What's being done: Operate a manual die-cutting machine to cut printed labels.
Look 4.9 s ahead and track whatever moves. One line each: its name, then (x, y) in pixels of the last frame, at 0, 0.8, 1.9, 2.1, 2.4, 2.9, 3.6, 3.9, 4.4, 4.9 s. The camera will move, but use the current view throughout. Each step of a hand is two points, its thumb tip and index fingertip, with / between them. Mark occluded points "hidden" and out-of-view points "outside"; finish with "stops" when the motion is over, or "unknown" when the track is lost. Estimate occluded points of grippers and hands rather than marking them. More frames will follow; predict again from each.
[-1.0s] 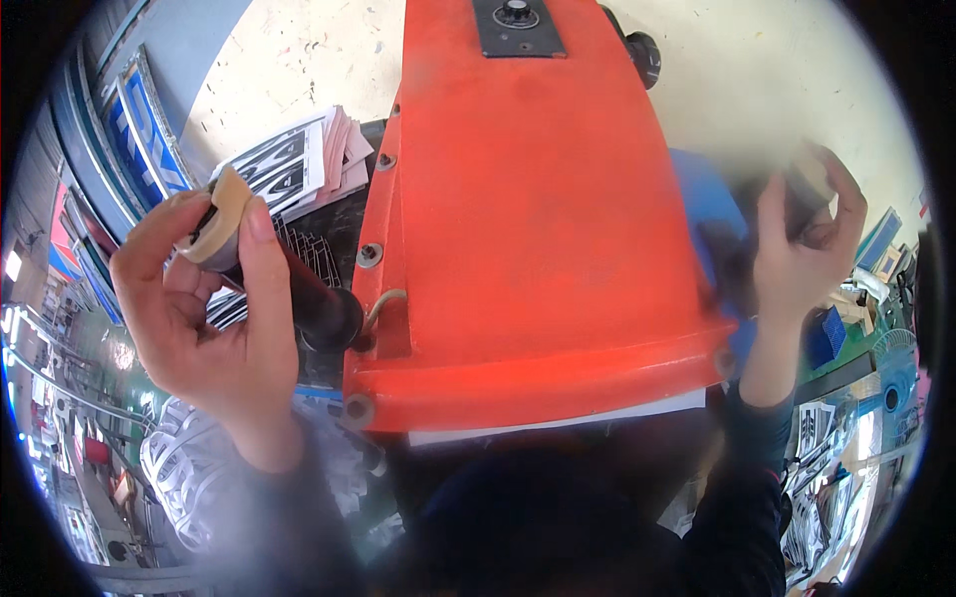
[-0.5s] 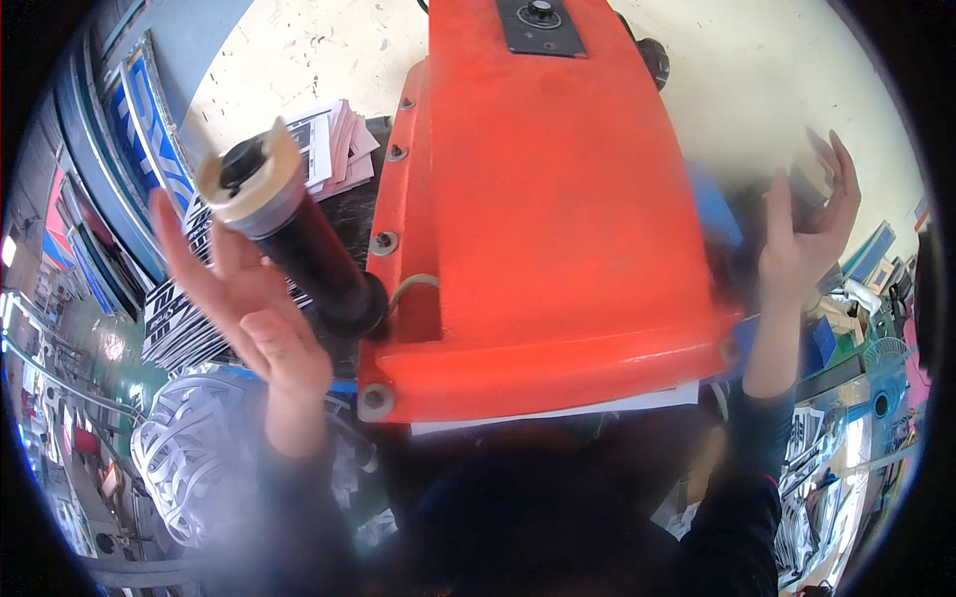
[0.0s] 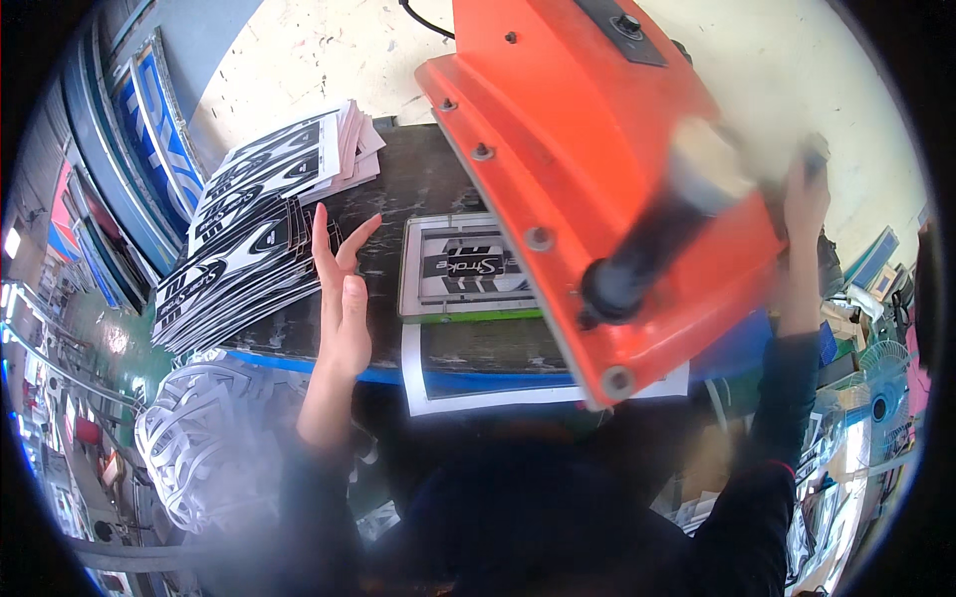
red swing-arm press head: (612, 187) (641, 116) (604, 123) stops
clear cutting die with green edge: (475, 269) (475, 269) (504, 254) (500, 230) (533, 188) (678, 152) (694, 132) (715, 126) (724, 164) (728, 168)
black-and-white SuperStroke label: (481, 267) (481, 267) (481, 267) (481, 267) (481, 267) (535, 268) (209, 250) (231, 261) stops
white paper sheet border: (508, 397) (508, 397) (508, 397) (508, 397) (508, 397) (508, 397) (508, 397) (508, 397) (232, 205) hidden
left hand: (349, 276)/(314, 209) (409, 340)/(363, 228) (428, 344)/(377, 230) (429, 341)/(380, 228) (418, 285)/(398, 217) (452, 271)/(452, 248) (130, 269)/(128, 267) (349, 302)/(332, 240) (107, 106)/(112, 91) (240, 221)/(236, 183)
right hand: (792, 152)/(804, 142) (805, 139)/(802, 153) (603, 317)/(612, 261) (610, 309)/(624, 259) (641, 286)/(645, 247) (692, 260)/(664, 224) (722, 251)/(696, 219) (732, 257)/(711, 225) (751, 278)/(737, 239) (737, 286)/(721, 251)

